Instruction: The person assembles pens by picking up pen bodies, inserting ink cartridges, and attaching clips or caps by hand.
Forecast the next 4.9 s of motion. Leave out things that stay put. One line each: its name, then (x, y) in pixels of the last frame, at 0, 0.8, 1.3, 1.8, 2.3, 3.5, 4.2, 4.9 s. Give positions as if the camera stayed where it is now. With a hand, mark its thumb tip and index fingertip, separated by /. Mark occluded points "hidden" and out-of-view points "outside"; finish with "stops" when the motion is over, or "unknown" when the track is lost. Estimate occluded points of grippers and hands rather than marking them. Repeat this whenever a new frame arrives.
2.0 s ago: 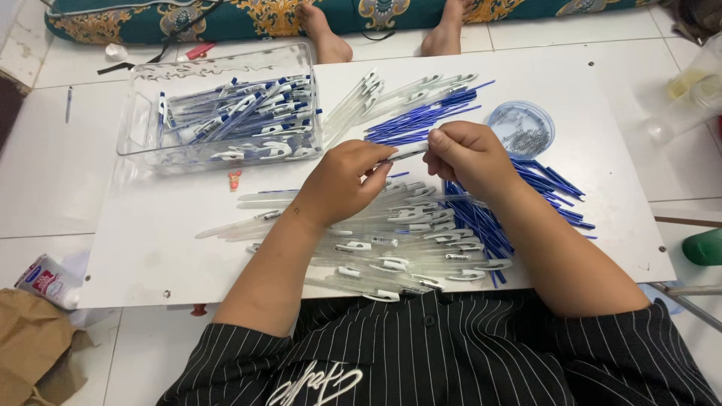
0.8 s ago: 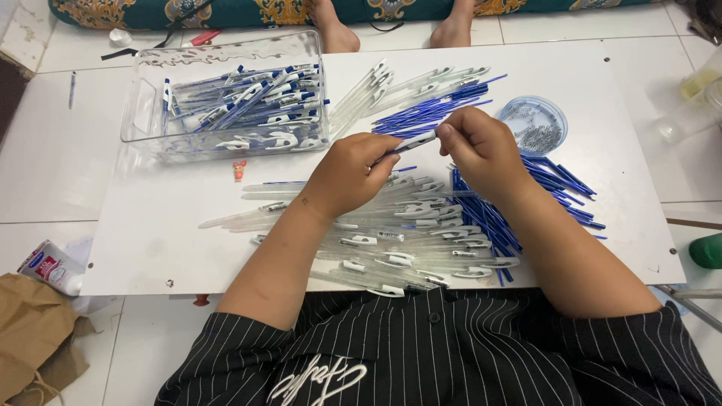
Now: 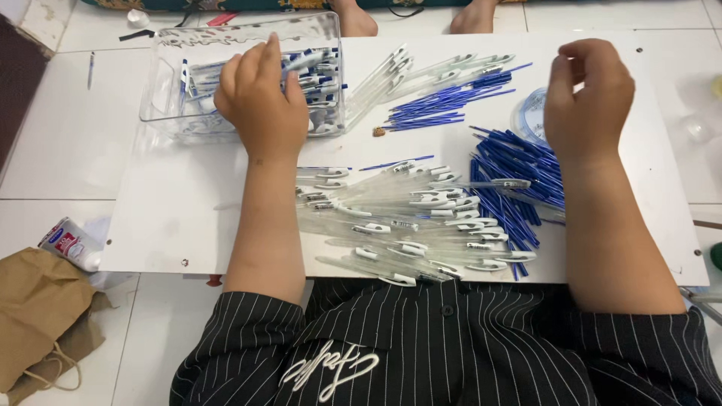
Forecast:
clear pen barrel with white clip: hidden (397, 165) (402, 159) (405, 151) (410, 146) (423, 136) (424, 142) (387, 101)
left hand: (291, 75)/(275, 36) (394, 164)/(388, 173) (401, 163)/(401, 161) (400, 158)/(408, 147) (402, 150)/(410, 146) (417, 145)/(424, 133) (418, 147)/(428, 135) (391, 107)/(387, 94)
right hand: (564, 57)/(562, 52) (540, 122)/(543, 118) (545, 108)/(537, 104) (540, 116)/(535, 113) (557, 112)/(547, 108) (450, 135)/(444, 129) (448, 132)/(445, 135) (433, 153)/(426, 143)

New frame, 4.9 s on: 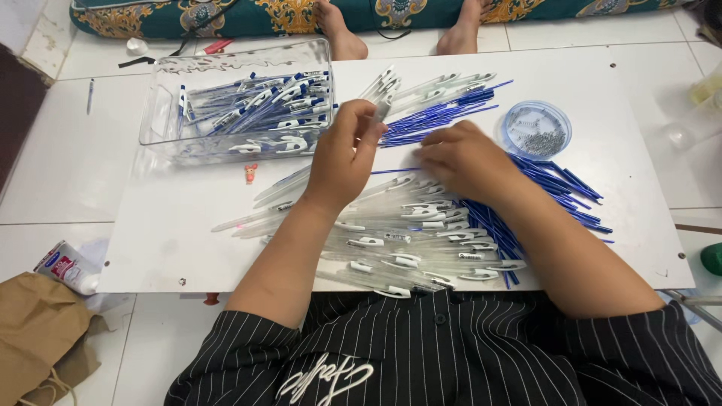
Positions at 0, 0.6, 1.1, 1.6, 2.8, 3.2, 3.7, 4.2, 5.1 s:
clear pen barrel with white clip: (375, 118) (386, 126) (392, 132) (396, 136) (403, 140) (399, 146) (412, 149) (414, 160) (409, 148)
thin blue ink refill: (396, 170) (440, 123) (448, 120) (438, 125) hidden hidden hidden hidden hidden
blue pen plunger: hidden hidden hidden hidden (486, 151) (463, 131) (444, 145) hidden hidden
left hand: (378, 124)/(374, 112) (379, 131)/(387, 121) (384, 140)/(392, 132) (387, 144)/(394, 136) (397, 148)/(403, 136) (397, 154)/(402, 143) (407, 155)/(416, 143) (415, 166)/(420, 159) (402, 161)/(419, 132)
right hand: (422, 165)/(415, 156) (480, 119)/(472, 119) (496, 102)/(483, 106) (480, 112)/(470, 114) (495, 152)/(495, 145) (473, 137)/(460, 133) (449, 140)/(442, 139) (442, 149)/(425, 140) (451, 132)/(445, 134)

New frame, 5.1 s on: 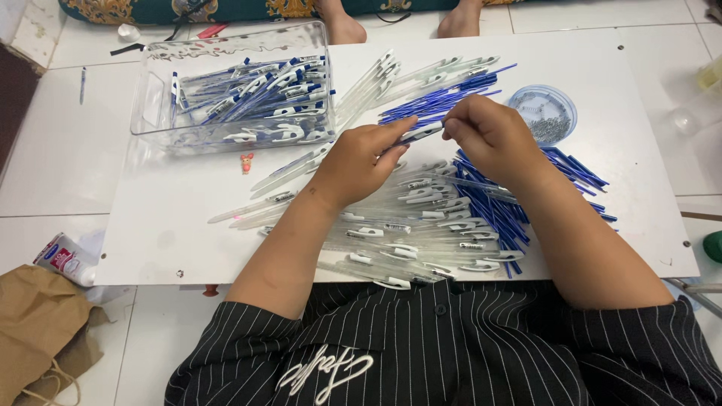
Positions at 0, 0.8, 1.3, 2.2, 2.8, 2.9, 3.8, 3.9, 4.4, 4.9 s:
clear pen barrel with white clip: (408, 136) (405, 118) (358, 79) hidden hidden hidden hidden hidden hidden hidden
clear pen barrel with white clip: hidden hidden (362, 178) (380, 163) (399, 129) (400, 128) (415, 139) (416, 140) (419, 145) (400, 117)
left hand: (401, 150)/(418, 120) (390, 132)/(408, 106) (339, 98)/(351, 70) (373, 161)/(370, 170) (389, 127)/(398, 127) (403, 138)/(404, 133) (410, 142)/(421, 133) (410, 141)/(422, 133) (415, 146)/(425, 138) (395, 121)/(402, 123)
right hand: (452, 119)/(445, 122) (449, 127)/(434, 96) (496, 87)/(488, 65) (538, 112)/(531, 116) (499, 93)/(497, 90) (468, 114)/(465, 112) (449, 125)/(441, 125) (448, 125)/(440, 125) (439, 139)/(434, 125) (486, 139)/(480, 131)

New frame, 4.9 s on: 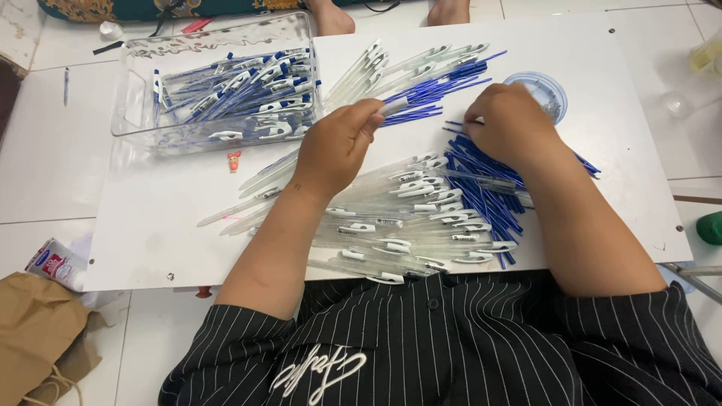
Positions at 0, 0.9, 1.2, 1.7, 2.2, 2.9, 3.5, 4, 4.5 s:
clear pen barrel with white clip: (385, 109) (397, 129) (397, 130) (401, 137) (404, 139) (393, 125) (394, 131) (401, 133) (400, 131)
thin blue ink refill: (463, 124) (427, 122) (430, 121) (423, 131) (427, 133) hidden hidden hidden hidden
blue pen plunger: hidden hidden hidden hidden hidden hidden (460, 112) (441, 120) (448, 125)
left hand: (380, 114)/(389, 116) (388, 133)/(394, 131) (389, 134)/(394, 129) (394, 139)/(403, 132) (399, 143)/(405, 138) (383, 132)/(390, 122) (387, 133)/(384, 141) (397, 135)/(405, 134) (394, 133)/(404, 133)
right hand: (476, 129)/(469, 122) (441, 114)/(437, 118) (445, 111)/(443, 114) (432, 126)/(423, 115) (440, 128)/(406, 89) (477, 115)/(471, 115) (460, 111)/(458, 113) (436, 123)/(425, 114) (442, 130)/(431, 120)

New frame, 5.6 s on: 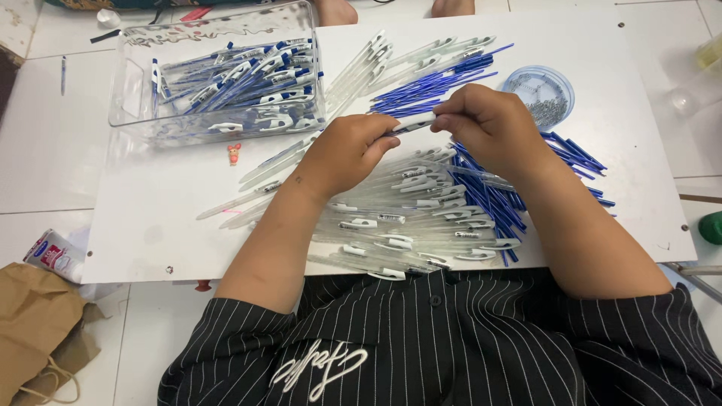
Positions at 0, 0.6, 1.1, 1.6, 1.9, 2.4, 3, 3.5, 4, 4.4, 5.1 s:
clear pen barrel with white clip: (405, 125) (406, 130) (407, 124) (351, 61) hidden hidden hidden hidden hidden hidden hidden
clear pen barrel with white clip: hidden hidden hidden hidden (390, 163) (394, 160) (384, 149) (390, 99) (411, 115) (409, 120) (370, 68)
left hand: (395, 140)/(404, 130) (399, 143)/(406, 133) (399, 138)/(408, 128) (336, 82)/(335, 63) (279, 72)/(264, 39) (389, 160)/(364, 170) (376, 147)/(368, 156) (374, 114)/(383, 113) (393, 127)/(396, 127) (392, 130)/(397, 124) (359, 98)/(373, 90)
right hand: (439, 117)/(439, 113) (435, 106)/(436, 140) (446, 96)/(439, 133) (548, 31)/(544, 30) (535, 46)/(527, 48) (544, 84)/(533, 88) (532, 91)/(531, 83) (540, 82)/(535, 84) (466, 99)/(462, 97) (456, 107)/(450, 105) (441, 95)/(435, 89)

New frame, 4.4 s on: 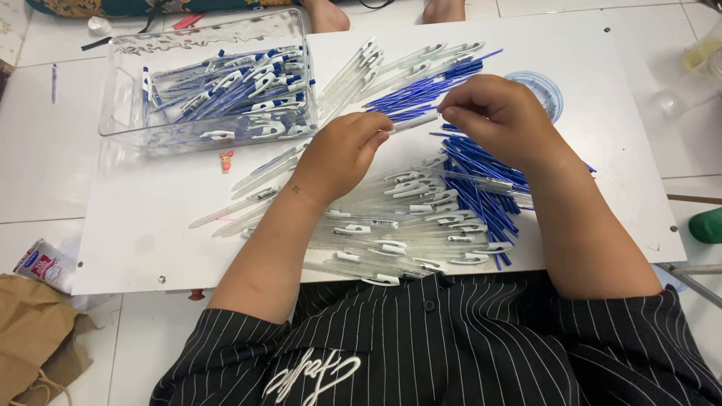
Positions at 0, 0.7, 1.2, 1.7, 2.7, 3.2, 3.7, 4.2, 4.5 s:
clear pen barrel with white clip: (402, 125) (362, 75) (357, 69) (365, 74) (366, 88) (374, 94) (381, 96) (374, 84) (397, 127)
thin blue ink refill: hidden hidden (398, 126) (398, 126) (462, 69) (454, 77) hidden hidden hidden
left hand: (385, 135)/(390, 130) (351, 104)/(366, 96) (347, 95)/(362, 91) (351, 98)/(369, 97) (336, 99)/(354, 90) (340, 103)/(358, 97) (365, 110)/(373, 100) (362, 111)/(368, 102) (384, 139)/(389, 136)
right hand: (448, 112)/(442, 110) (433, 100)/(427, 95) (432, 123)/(427, 113) (428, 126)/(428, 122) (521, 46)/(510, 56) (505, 50)/(498, 61) (452, 96)/(465, 35) (472, 83)/(469, 67) (488, 105)/(487, 105)

